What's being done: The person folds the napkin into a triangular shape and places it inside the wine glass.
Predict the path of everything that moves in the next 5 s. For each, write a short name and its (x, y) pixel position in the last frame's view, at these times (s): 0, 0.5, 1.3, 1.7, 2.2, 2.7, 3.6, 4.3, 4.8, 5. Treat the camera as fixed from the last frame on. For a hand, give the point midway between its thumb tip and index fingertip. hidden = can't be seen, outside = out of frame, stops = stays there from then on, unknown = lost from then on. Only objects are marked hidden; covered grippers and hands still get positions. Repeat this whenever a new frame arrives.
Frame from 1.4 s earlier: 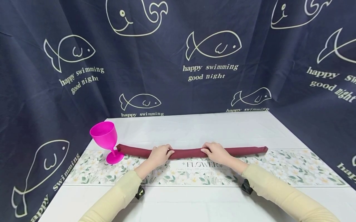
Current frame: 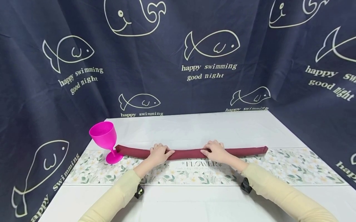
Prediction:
dark red cloth napkin: (188, 154) (189, 154) (187, 149) (187, 146) (188, 140) (188, 134) (192, 118) (199, 112) (200, 114) (200, 115)
left hand: (175, 153) (177, 153) (180, 146) (180, 142) (181, 135) (179, 129) (181, 119) stops
right hand: (205, 152) (205, 152) (193, 148) (195, 147) (197, 143) (195, 137) (195, 120) (200, 106) (198, 104) (197, 107)

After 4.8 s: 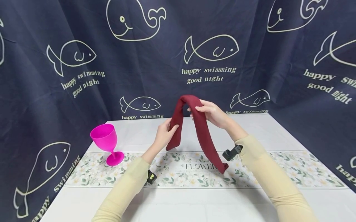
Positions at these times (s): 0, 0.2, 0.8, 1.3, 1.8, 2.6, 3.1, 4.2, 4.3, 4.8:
left hand: (181, 123) (182, 123) (182, 124) (189, 126) (191, 125) (193, 124) (201, 123) (200, 127) stops
right hand: (197, 106) (196, 109) (196, 108) (197, 101) (196, 100) (196, 91) (195, 87) (197, 91) (197, 92) (199, 89)

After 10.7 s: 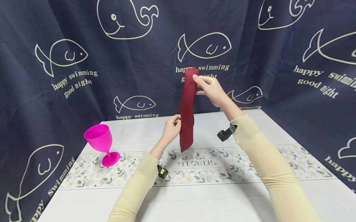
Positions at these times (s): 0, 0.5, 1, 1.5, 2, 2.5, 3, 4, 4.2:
right hand: (194, 79) (194, 81) (191, 83) (192, 86) (192, 83) (188, 93) (188, 100) (189, 108) (189, 109)

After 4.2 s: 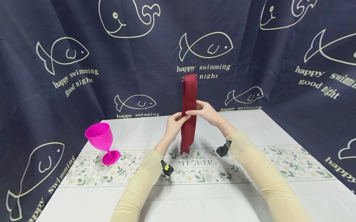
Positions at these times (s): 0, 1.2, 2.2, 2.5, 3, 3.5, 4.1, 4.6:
dark red cloth napkin: (189, 113) (197, 114) (210, 113) (210, 113) (211, 112) (215, 113) stops
pink plastic wine glass: (102, 140) (102, 140) (102, 140) (102, 140) (103, 140) (106, 137) (122, 132) (137, 128)
left hand: (192, 115) (167, 117) (124, 122) (106, 121) (96, 130) (104, 129) (122, 125) (138, 121)
right hand: (190, 108) (198, 108) (211, 106) (212, 106) (213, 106) (217, 106) stops

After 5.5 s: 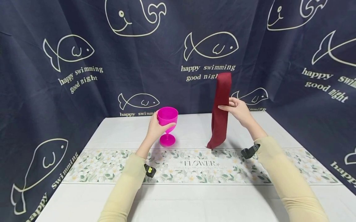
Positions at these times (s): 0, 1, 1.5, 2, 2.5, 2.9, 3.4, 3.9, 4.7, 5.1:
dark red cloth napkin: (221, 110) (224, 110) (223, 109) (216, 105) (217, 105) (215, 101) (212, 99) (206, 100) (202, 110) (202, 112)
pink plastic wine glass: (167, 123) (184, 123) (186, 124) stops
left hand: (170, 116) (186, 116) (189, 116) stops
right hand: (224, 104) (224, 102) (220, 100) (214, 100) (212, 102) (210, 99) (206, 97) (205, 98) (199, 107) (200, 109)

